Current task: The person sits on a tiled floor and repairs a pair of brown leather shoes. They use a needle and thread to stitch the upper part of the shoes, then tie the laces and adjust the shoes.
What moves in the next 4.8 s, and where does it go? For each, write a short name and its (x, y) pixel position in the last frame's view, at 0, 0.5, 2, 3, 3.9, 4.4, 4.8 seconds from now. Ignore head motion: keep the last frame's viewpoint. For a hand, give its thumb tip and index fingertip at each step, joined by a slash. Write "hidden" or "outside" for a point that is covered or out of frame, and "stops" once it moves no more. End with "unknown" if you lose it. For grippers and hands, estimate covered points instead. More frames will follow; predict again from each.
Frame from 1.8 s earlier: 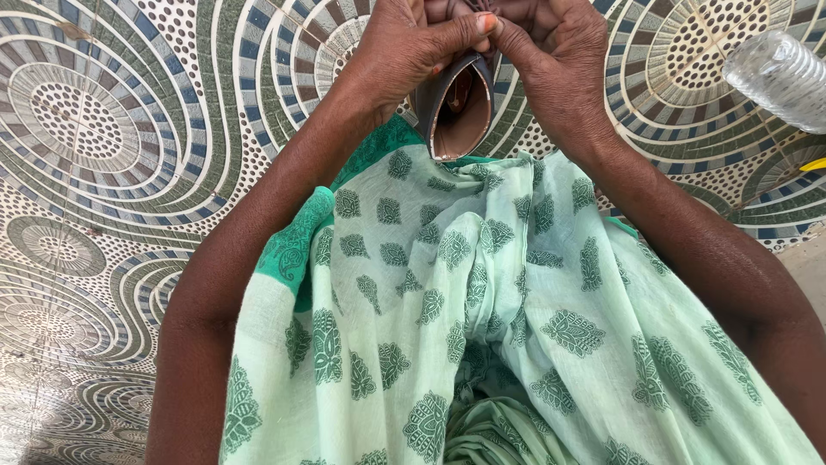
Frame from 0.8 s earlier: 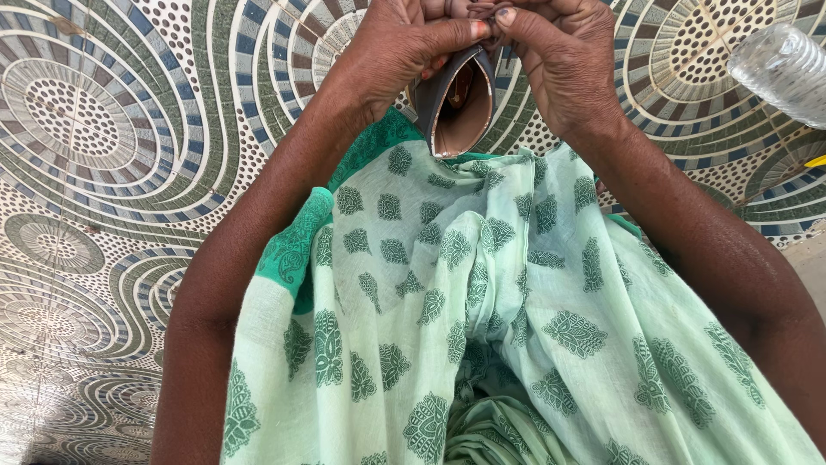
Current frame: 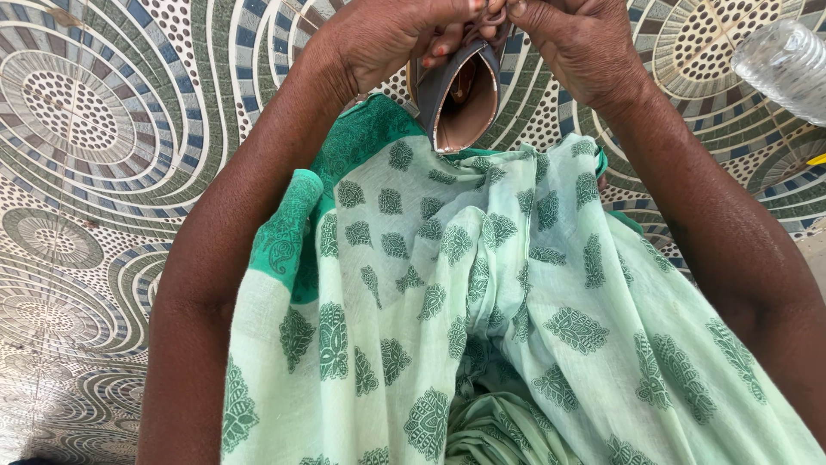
brown leather lace-up shoe: (462, 62) (459, 58) (463, 57) (469, 55) (477, 53) (476, 54) (493, 30)
left hand: (475, 9)/(478, 26) (486, 21)/(481, 11) (472, 10)/(455, 23) outside/(457, 4) outside (473, 25)/outside (467, 80)/outside
right hand: (519, 10)/(510, 14) (518, 2)/(512, 9) (520, 35)/(515, 35) (512, 92)/(520, 89) (512, 80)/(529, 79) (508, 107)/(533, 100) (499, 93)/(527, 92)

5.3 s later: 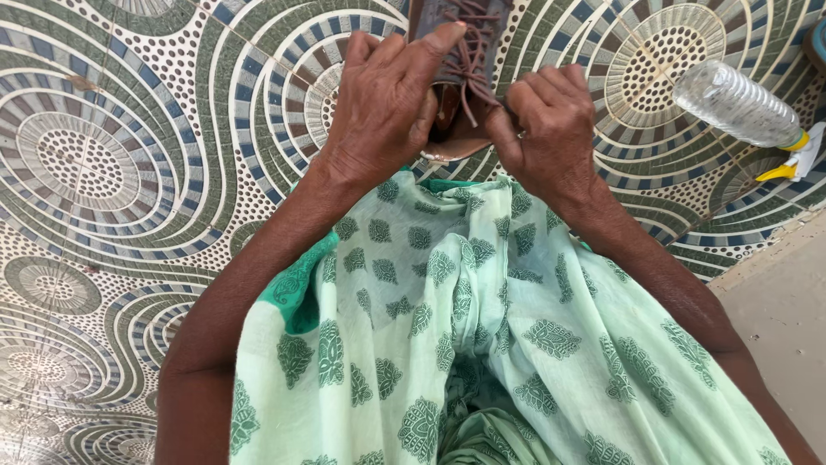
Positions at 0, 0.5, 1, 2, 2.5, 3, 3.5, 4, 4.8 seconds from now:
brown leather lace-up shoe: (458, 52) (495, 27) outside stops
left hand: (422, 80)/(454, 21) (446, 60)/outside (401, 61)/(407, 9) outside outside outside outside outside outside
right hand: (502, 109)/(515, 125) (533, 65)/(557, 90) (730, 97)/(733, 119) (621, 80)/(651, 19) (594, 27)/outside (527, 2)/outside outside outside outside

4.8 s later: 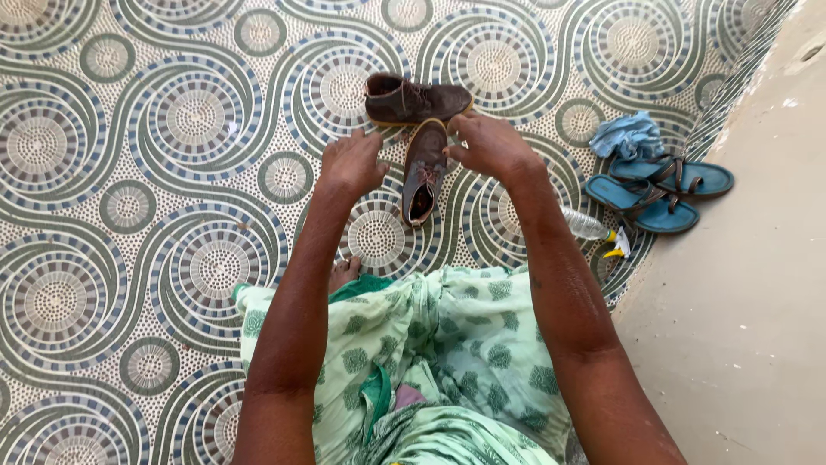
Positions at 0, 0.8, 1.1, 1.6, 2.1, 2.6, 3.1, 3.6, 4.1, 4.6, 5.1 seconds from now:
brown leather lace-up shoe: (425, 171) (390, 169) (393, 167) (469, 201) (459, 198) (472, 185) stops
brown leather lace-up shoe: (417, 101) (417, 101) (417, 101) (417, 101) (417, 101) (417, 101) (417, 101) (417, 101) (417, 108) (402, 140) (419, 160)
left hand: (388, 171)/(374, 150) (426, 169)/(427, 158) (439, 166)/(437, 155) (439, 181)/(434, 158) (412, 177)/(402, 148) (409, 177)/(400, 153) (373, 142)/(354, 119) (382, 157)/(365, 133) (386, 168)/(370, 149) (381, 152)/(363, 132) (380, 157)/(365, 135)
right hand: (448, 153)/(454, 140) (419, 166)/(424, 159) (415, 166)/(421, 160) (489, 191)/(496, 201) (481, 207)/(485, 213) (443, 187)/(441, 184) (406, 150)/(398, 132) (402, 140)/(400, 126) (397, 135)/(394, 121) (435, 174)/(431, 169) (432, 148)/(430, 141)

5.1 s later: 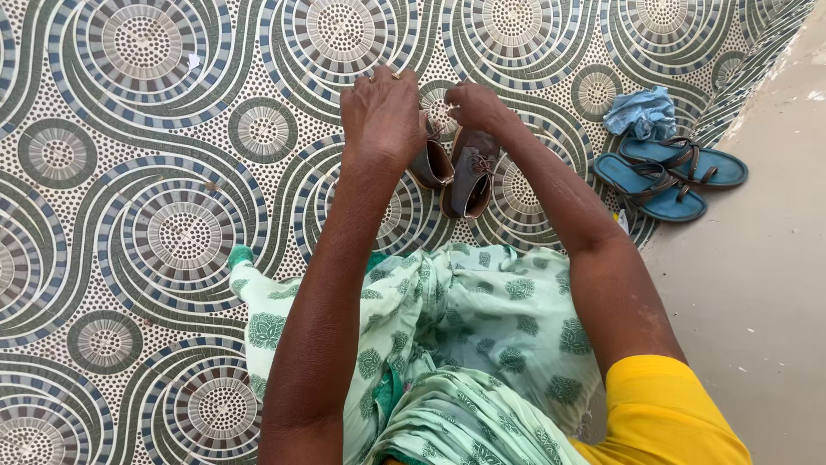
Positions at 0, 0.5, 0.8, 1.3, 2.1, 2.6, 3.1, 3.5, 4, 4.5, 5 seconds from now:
brown leather lace-up shoe: (426, 149) (426, 149) (426, 149) (426, 149) (426, 149) (452, 104) (437, 108) (446, 105) (444, 104) (436, 105) (453, 110)
left hand: (419, 123)/(403, 93) (409, 121)/(392, 95) (401, 182)/(360, 188) (319, 223)/(314, 225) (390, 93)/(374, 101) (447, 105)/(440, 92) (432, 108)/(434, 85) (454, 113)/(446, 104) (453, 113)/(445, 109) (444, 105)/(441, 110) (431, 86)/(422, 87)
right hand: (447, 113)/(445, 105) (450, 128)/(442, 119) (524, 135)/(529, 141) (496, 143)/(506, 133) (525, 118)/(521, 108) (522, 117)/(518, 96) (516, 124)/(513, 103) (514, 121)/(507, 105) (511, 123)/(508, 104) (509, 120)/(508, 100) (518, 117)/(510, 95)

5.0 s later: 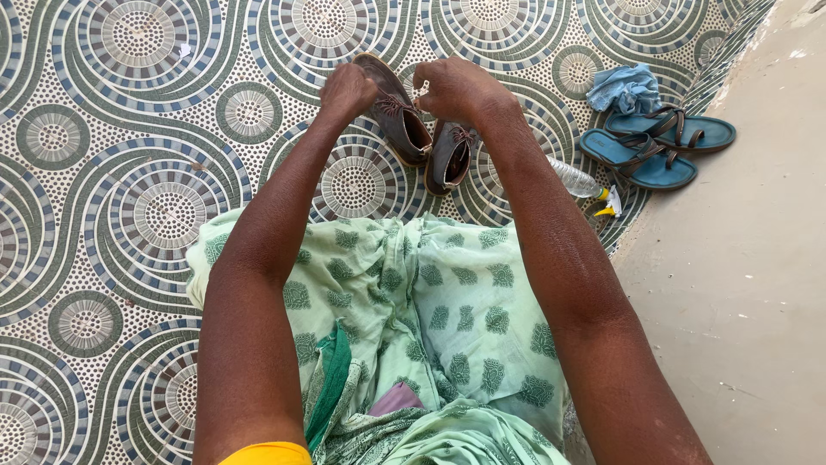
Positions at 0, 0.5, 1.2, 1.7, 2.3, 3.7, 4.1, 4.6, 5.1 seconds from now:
brown leather lace-up shoe: (394, 111) (387, 109) (382, 109) (378, 119) (381, 111) (388, 155) (387, 155) (380, 156) (387, 155)
left hand: (369, 90)/(363, 92) (382, 117)/(385, 98) (395, 106)/(398, 105) (442, 82)/(442, 56) (388, 125)/(387, 107) (382, 158)/(379, 153) (379, 163)/(373, 154) (360, 159)/(352, 161) (370, 157)/(374, 156)
right hand: (423, 107)/(417, 87) (418, 114)/(415, 96) (412, 106)/(411, 87) (425, 103)/(430, 111) (413, 109)/(416, 91) (403, 119)/(397, 102) stops

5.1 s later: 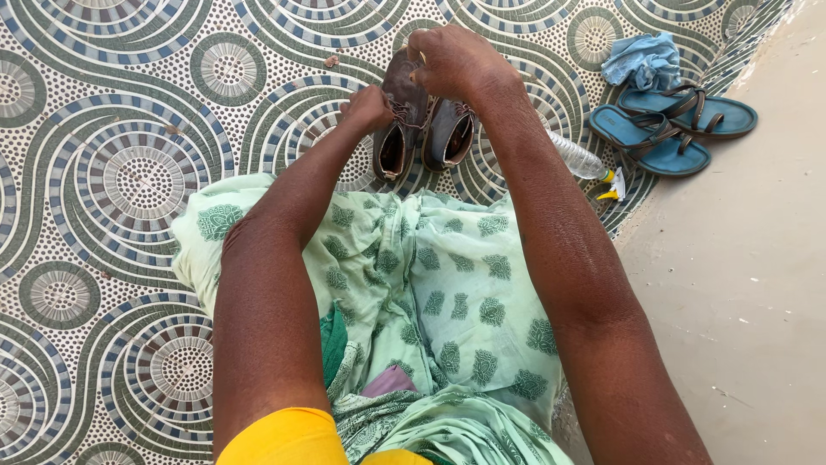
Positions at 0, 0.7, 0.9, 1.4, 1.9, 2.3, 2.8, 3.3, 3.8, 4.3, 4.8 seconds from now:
left hand: (383, 116)/(387, 114) (400, 61)/(398, 75) (370, 26)/(356, 32) (378, 80)/(361, 57) (381, 130)/(385, 122) (381, 129)/(382, 118) (379, 125)/(387, 122) (396, 109)/(406, 117) (391, 135)/(396, 127) (400, 109)/(393, 111) (401, 107)/(397, 110)
right hand: (421, 79)/(416, 58) (427, 76)/(417, 55) (426, 76)/(418, 55) (424, 74)/(418, 52) (425, 72)/(420, 50) (438, 74)/(433, 51) stops

